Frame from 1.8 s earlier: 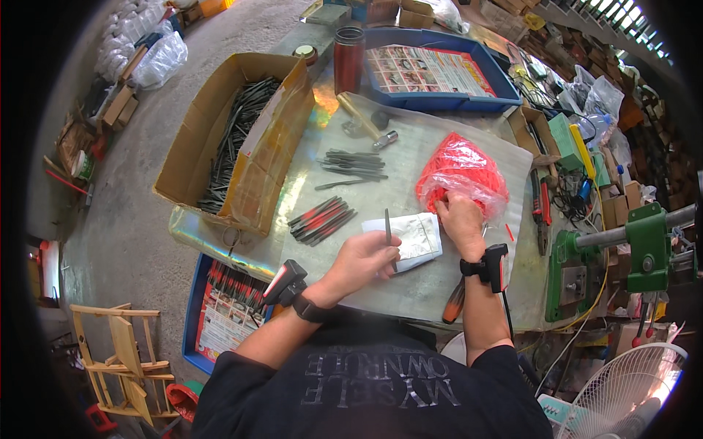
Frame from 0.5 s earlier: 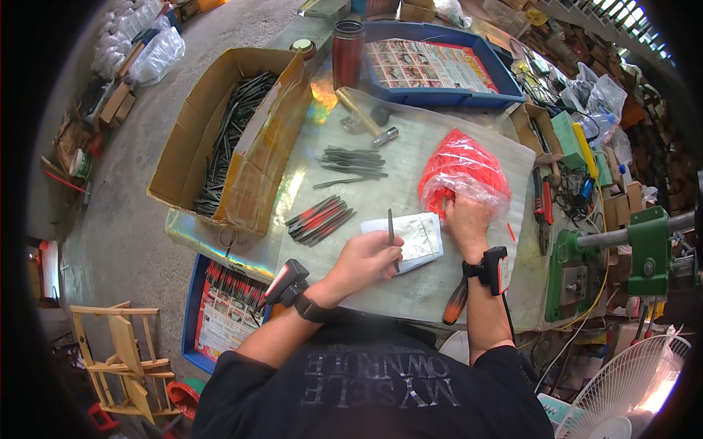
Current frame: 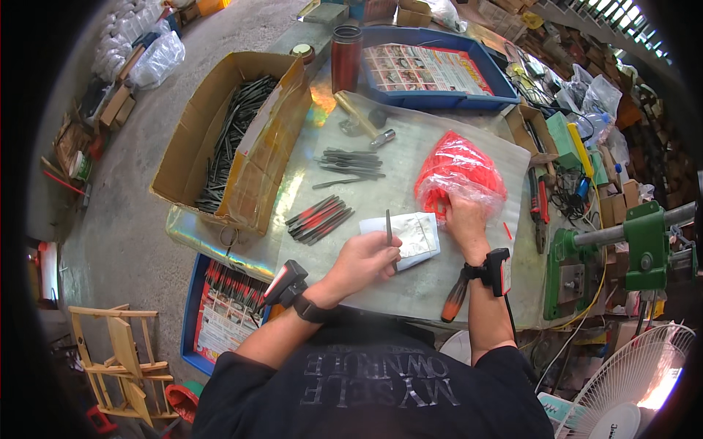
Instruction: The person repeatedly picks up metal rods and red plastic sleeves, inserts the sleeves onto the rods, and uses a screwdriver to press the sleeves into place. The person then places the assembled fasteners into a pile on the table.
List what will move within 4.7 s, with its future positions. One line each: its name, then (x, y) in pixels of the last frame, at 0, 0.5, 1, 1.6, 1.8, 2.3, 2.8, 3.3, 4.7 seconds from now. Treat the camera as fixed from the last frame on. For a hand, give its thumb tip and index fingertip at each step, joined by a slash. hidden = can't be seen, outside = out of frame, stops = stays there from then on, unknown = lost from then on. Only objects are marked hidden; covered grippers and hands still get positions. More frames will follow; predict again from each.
dark metal rod: (390, 238) (391, 239) (389, 240) (388, 241) (387, 242) (391, 234) (394, 248) (395, 248) (412, 246)
red plastic sleeve: hidden hidden hidden hidden hidden (434, 242) (406, 249) (400, 245) (412, 247)
left hand: (395, 251)/(400, 247) (395, 251)/(401, 249) (394, 252)/(399, 249) (393, 253)/(398, 251) (393, 252)/(398, 249) (394, 250)/(398, 241) (399, 263)/(404, 253) (400, 269)/(405, 244) (398, 271)/(401, 253)
right hand: (447, 201)/(448, 194) (444, 204)/(447, 193) (442, 208)/(440, 195) (445, 212)/(446, 207) (452, 212)/(454, 208) (454, 222)/(453, 218) (415, 240)/(416, 236) (400, 255)/(392, 253) (415, 247)/(411, 240)

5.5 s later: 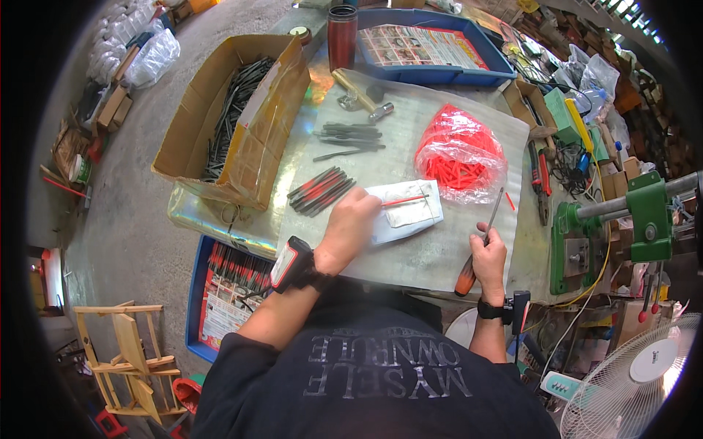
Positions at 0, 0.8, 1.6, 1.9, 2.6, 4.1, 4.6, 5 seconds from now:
dark metal rod: (395, 203) (396, 205) (394, 205) (396, 206) (394, 205) (384, 206) (383, 206) (330, 179)
red plastic sleeve: (400, 202) (399, 204) (397, 205) (399, 205) (398, 205) hidden hidden (327, 181)
screwdriver with orange and black handle: (477, 257) (444, 167) (437, 167) (466, 155) (438, 168) (391, 183) (396, 184) (459, 210)
left hand: (375, 209)/(376, 205) (375, 209)/(375, 209) (377, 210)/(376, 211) (377, 209)/(375, 212) (376, 209)/(374, 211) (379, 209)/(378, 211) (378, 208)/(378, 210) (313, 194)/(313, 193)
right hand: (471, 236)/(478, 224) (452, 150)/(444, 168) (430, 152)/(426, 169) (466, 138)/(456, 159) (420, 158)/(419, 174) (380, 174)/(383, 188) (387, 173)/(387, 187) (477, 181)/(470, 202)

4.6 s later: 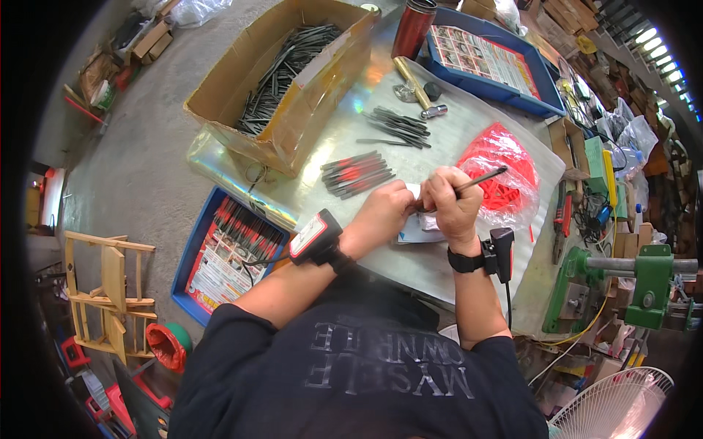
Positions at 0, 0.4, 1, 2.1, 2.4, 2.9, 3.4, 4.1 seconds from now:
dark metal rod: (416, 205) (370, 164) hidden hidden hidden hidden hidden hidden
screwdriver with orange and black handle: (454, 191) (508, 240) (528, 261) (503, 269) stops
white padded block: (422, 223) (422, 223) (445, 216) (445, 231) stops
dark metal rod: (383, 142) (383, 142) (383, 142) hidden hidden hidden (445, 224) (428, 210)
left hand: (411, 206)/(410, 207) (349, 174)/(349, 173) (428, 240)/(446, 193) (405, 169)/(410, 152) (386, 146)/(384, 142) (406, 148)/(412, 140) (448, 217)/(451, 212) (434, 217)/(436, 222)
right hand: (435, 175)/(431, 189) (520, 209)/(507, 226) (544, 240)/(526, 252) (498, 254)/(510, 249) (498, 255)/(507, 250) (516, 254)/(520, 247) (441, 248)/(441, 242) (475, 191)/(479, 186)

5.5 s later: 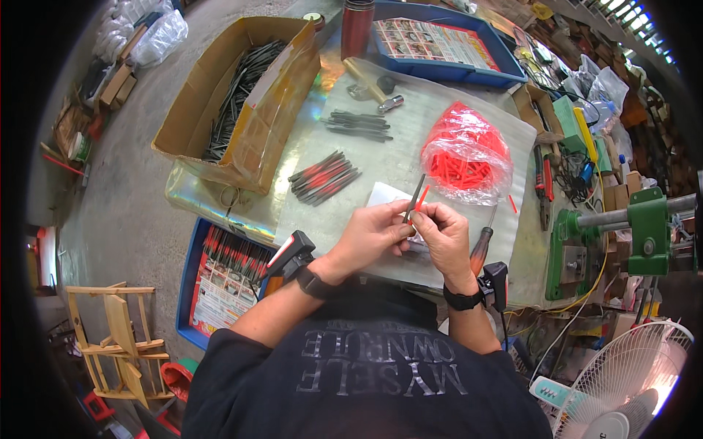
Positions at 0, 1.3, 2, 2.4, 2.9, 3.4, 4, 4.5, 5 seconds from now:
screwdriver with orange and black handle: (482, 246) (482, 246) (482, 246) (482, 245) (486, 209) (460, 187) (482, 197) (436, 191) (453, 198)
dark metal rod: (412, 205) (417, 210) (425, 213) (403, 210) (400, 214) (398, 213) (402, 214) (396, 214) (395, 213)
red plastic sleeve: (421, 202) (420, 206) (424, 214) (406, 209) (404, 214) (403, 213) (405, 213) (399, 213) (398, 213)
left hand: (414, 226)/(420, 201) (413, 233)/(417, 195) (404, 232)/(407, 226) (376, 215)/(376, 211) (376, 214)/(375, 214) (373, 215)/(375, 216) (373, 217)/(375, 216) (376, 216)/(379, 215) (381, 215)/(379, 215)
right hand: (417, 213)/(409, 210) (415, 216)/(410, 206) (436, 212)/(436, 206) (477, 243)/(496, 229) (486, 220)/(501, 184) (454, 165)/(454, 178) (471, 175)/(472, 187) (424, 181)/(429, 190) (425, 186)/(436, 196)

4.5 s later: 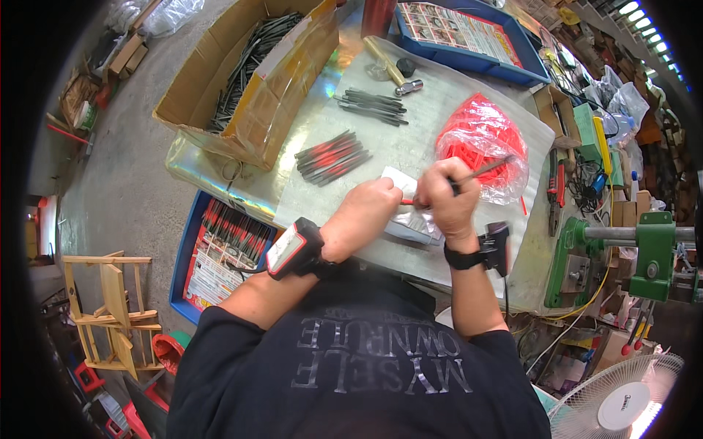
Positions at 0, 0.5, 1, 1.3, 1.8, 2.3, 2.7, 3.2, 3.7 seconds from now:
screwdriver with orange and black handle: (454, 184) (471, 196) (460, 196) (435, 189) (490, 234) (488, 249) stops
dark metal rod: (405, 202) (404, 202) (405, 202) (375, 183) (325, 155) hidden hidden hidden hidden
red plastic sleeve: (408, 202) (407, 201) (408, 201) (376, 184) (324, 156) hidden hidden hidden hidden
dark metal rod: hidden hidden hidden hidden hidden hidden hidden (409, 171) (412, 223)
left hand: (384, 202)/(387, 202) (389, 201)/(387, 202) (386, 202)/(386, 203) (387, 201)/(391, 199) (309, 161)/(309, 159) (345, 119)/(348, 113) (357, 115)/(357, 111) (390, 175)/(390, 171) (400, 235)/(400, 227)
right hand: (439, 171)/(444, 182) (441, 177)/(451, 190) (424, 177)/(431, 186) (422, 172)/(424, 178) (506, 214)/(506, 205) (495, 229)/(502, 226) (494, 233)/(501, 229) (487, 224)/(489, 212) (469, 178)/(464, 175)

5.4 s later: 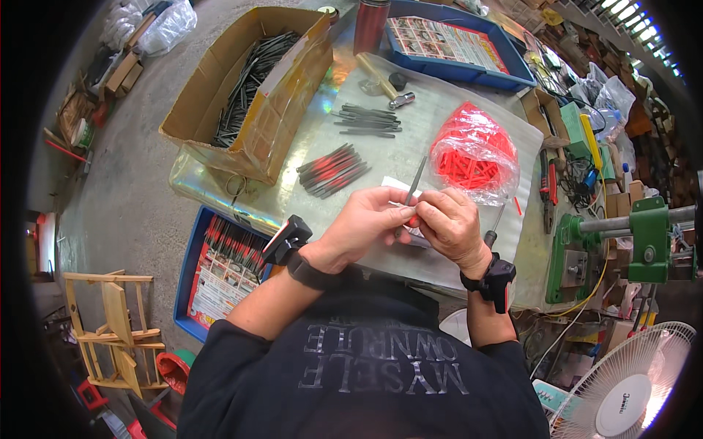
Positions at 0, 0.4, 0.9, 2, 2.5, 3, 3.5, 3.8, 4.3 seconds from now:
screwdriver with orange and black handle: (488, 243) (488, 243) (488, 243) (488, 243) (488, 243) (488, 243) (489, 251) (507, 220) (478, 180)
dark metal rod: (412, 191) (405, 189) (412, 198) (415, 200) (418, 203) (426, 210) (416, 208) (411, 212) (410, 211)
red plastic sleeve: (414, 217) (414, 192) (418, 197) (417, 197) (420, 200) (427, 209) (418, 207) stops
left hand: (413, 211)/(418, 204) (408, 212)/(414, 198) (413, 222)/(420, 199) (415, 222)/(423, 200) (415, 226)/(420, 195) (403, 230)/(407, 221) (388, 213)/(390, 208) (388, 213)/(386, 212) (387, 212)/(386, 214)
right hand: (421, 217)/(425, 214) (426, 208)/(426, 198) (414, 209)/(408, 209) (417, 209)/(412, 216) (419, 207)/(411, 205) (453, 207)/(451, 204) (486, 238)/(502, 229) (506, 218)/(520, 198) (456, 163)/(466, 168)

